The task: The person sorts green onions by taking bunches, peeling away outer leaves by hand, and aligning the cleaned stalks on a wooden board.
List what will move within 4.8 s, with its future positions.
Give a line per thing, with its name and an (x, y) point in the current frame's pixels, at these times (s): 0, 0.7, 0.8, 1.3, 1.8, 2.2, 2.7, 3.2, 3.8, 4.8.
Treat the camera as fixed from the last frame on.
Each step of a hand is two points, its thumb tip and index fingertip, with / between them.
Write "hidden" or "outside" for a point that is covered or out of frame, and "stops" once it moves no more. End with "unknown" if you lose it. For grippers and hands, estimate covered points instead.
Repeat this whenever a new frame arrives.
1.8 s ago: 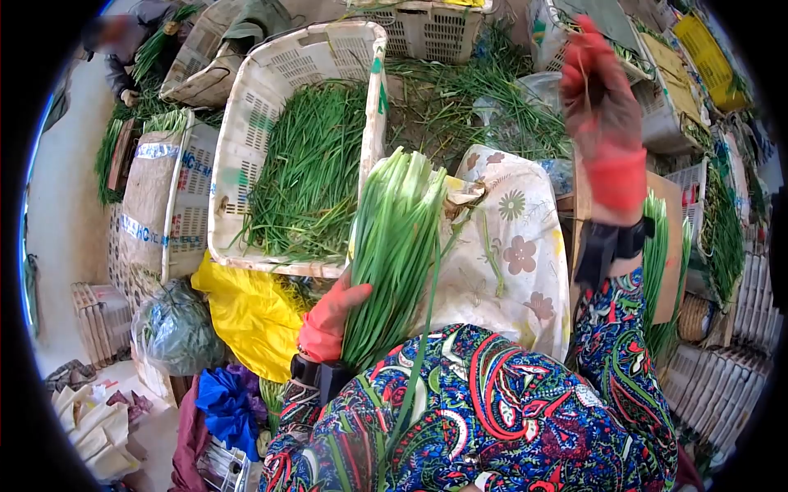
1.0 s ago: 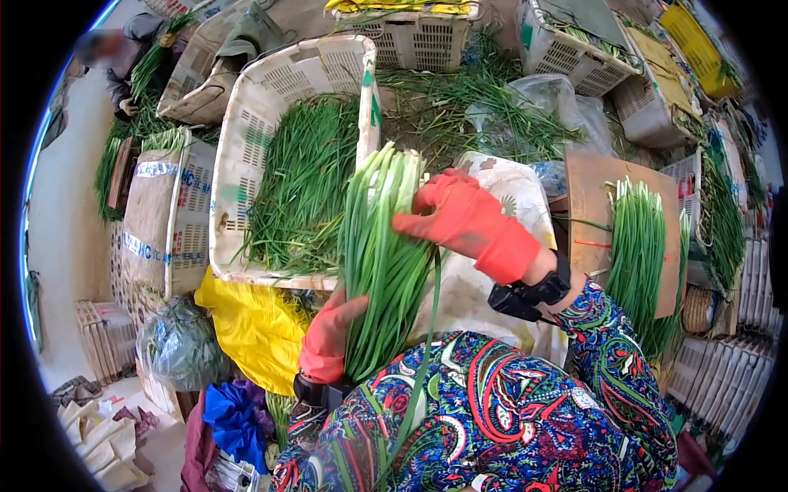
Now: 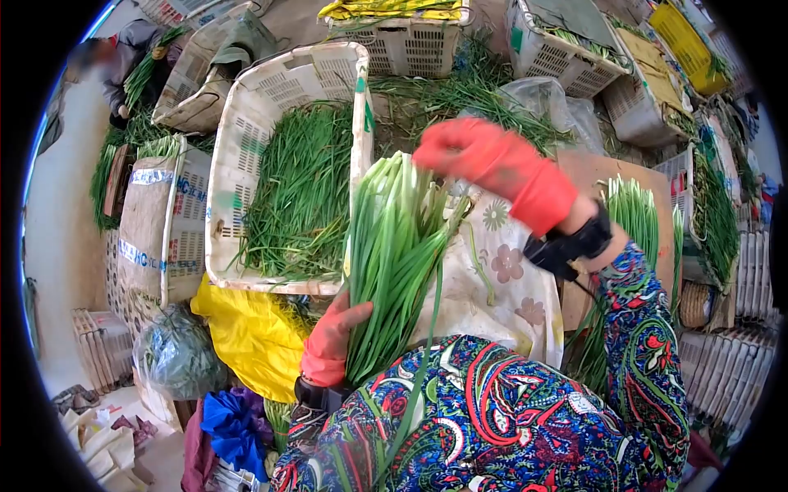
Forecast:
left hand: (368, 307)/(375, 278) (359, 314)/(373, 295) (360, 308)/(376, 290) (369, 317)/(379, 282) (356, 307)/(369, 284) (366, 314)/(379, 283) stops
right hand: (424, 164)/(433, 163) (574, 48)/(560, 48) (507, 116)/(480, 112) (416, 198)/(434, 191) (439, 215)/(429, 215) (430, 187)/(431, 178) (418, 191)/(421, 192) (426, 209)/(442, 211) (436, 197)/(431, 175) (429, 213)/(428, 215)

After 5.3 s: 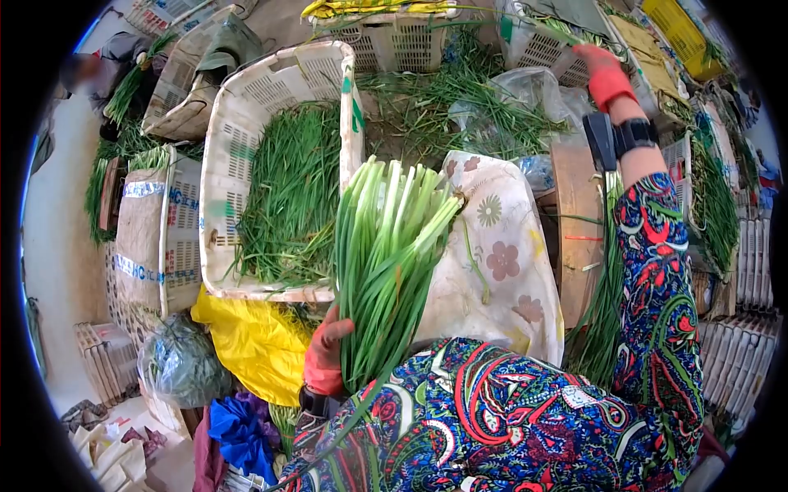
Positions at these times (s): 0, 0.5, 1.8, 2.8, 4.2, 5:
bunch of green onions: (387, 268) (392, 267) (374, 273) (376, 268) (366, 268) (323, 268)
left hand: (342, 324)/(359, 293) (338, 317)/(380, 297) (336, 318)/(372, 297) (341, 316)/(363, 310) (315, 309)/(351, 291) (283, 319)/(321, 294)
right hand: (572, 47)/(566, 47) (415, 161)/(406, 170) (378, 232)/(390, 242) (529, 44)/(533, 25) (526, 116)/(529, 86) (483, 295)/(476, 290)

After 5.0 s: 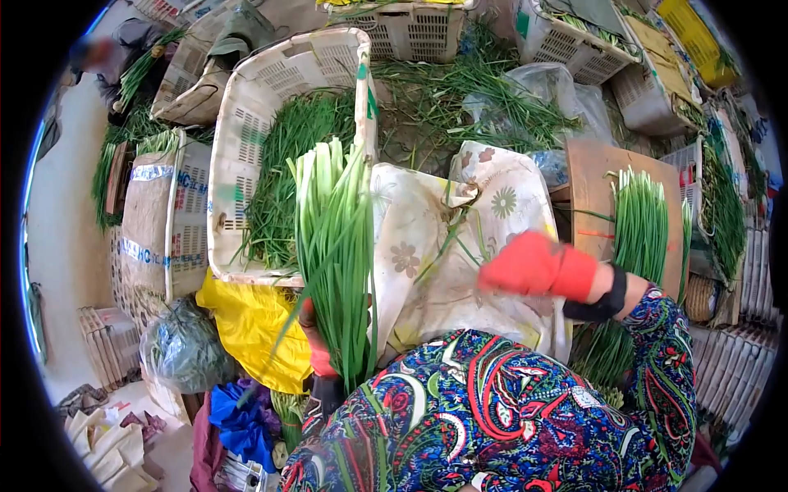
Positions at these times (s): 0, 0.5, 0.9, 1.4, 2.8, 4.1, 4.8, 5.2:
bunch of green onions: (335, 252) (380, 247) (408, 239) (477, 122) (417, 134) (405, 184) (373, 213) (363, 190)
left hand: (292, 303)/(332, 278) (359, 302)/(361, 258) (391, 254)/(377, 222) (341, 269)/(324, 235) (375, 201)/(417, 205) (379, 321)/(387, 313) (356, 319)/(376, 301) (357, 303)/(364, 284)
right hand: (497, 285)/(490, 280) (431, 130)/(375, 135) (449, 151)/(402, 98) unknown

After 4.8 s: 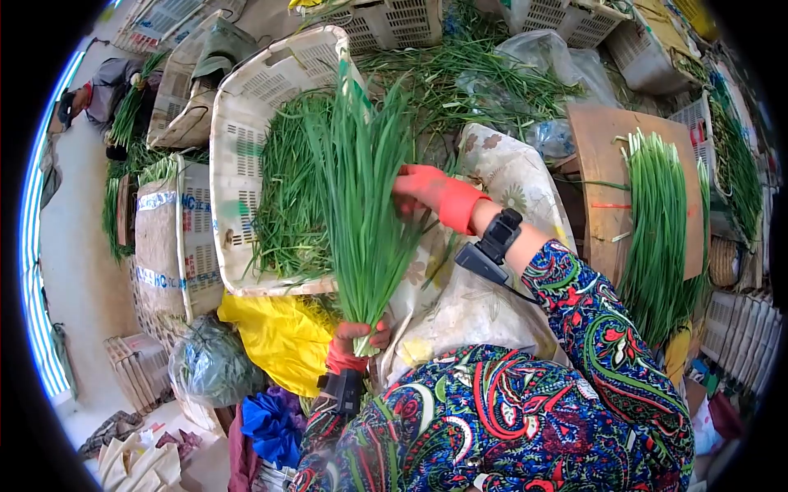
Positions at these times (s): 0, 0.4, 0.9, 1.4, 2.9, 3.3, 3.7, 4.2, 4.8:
bunch of green onions: (367, 215) (352, 193) (366, 197) (359, 147) (724, 218) (683, 215) (682, 210) stops
left hand: (362, 330)/(382, 308) (359, 314)/(366, 293) (380, 300)/(375, 276) (299, 271)/(279, 217) (719, 161)/(758, 184) (669, 225)/(668, 210) (647, 257)/(641, 247) (660, 264)/(652, 243) (662, 327)/(657, 326)
right hand: (396, 182)/(394, 189) (532, 57)/(521, 52) (379, 182)/(369, 154) (476, 190)/(469, 179) (723, 252)/(744, 225) (684, 231)/(695, 213) (686, 230)/(696, 213) (679, 228)/(692, 211) (684, 231)/(694, 213)

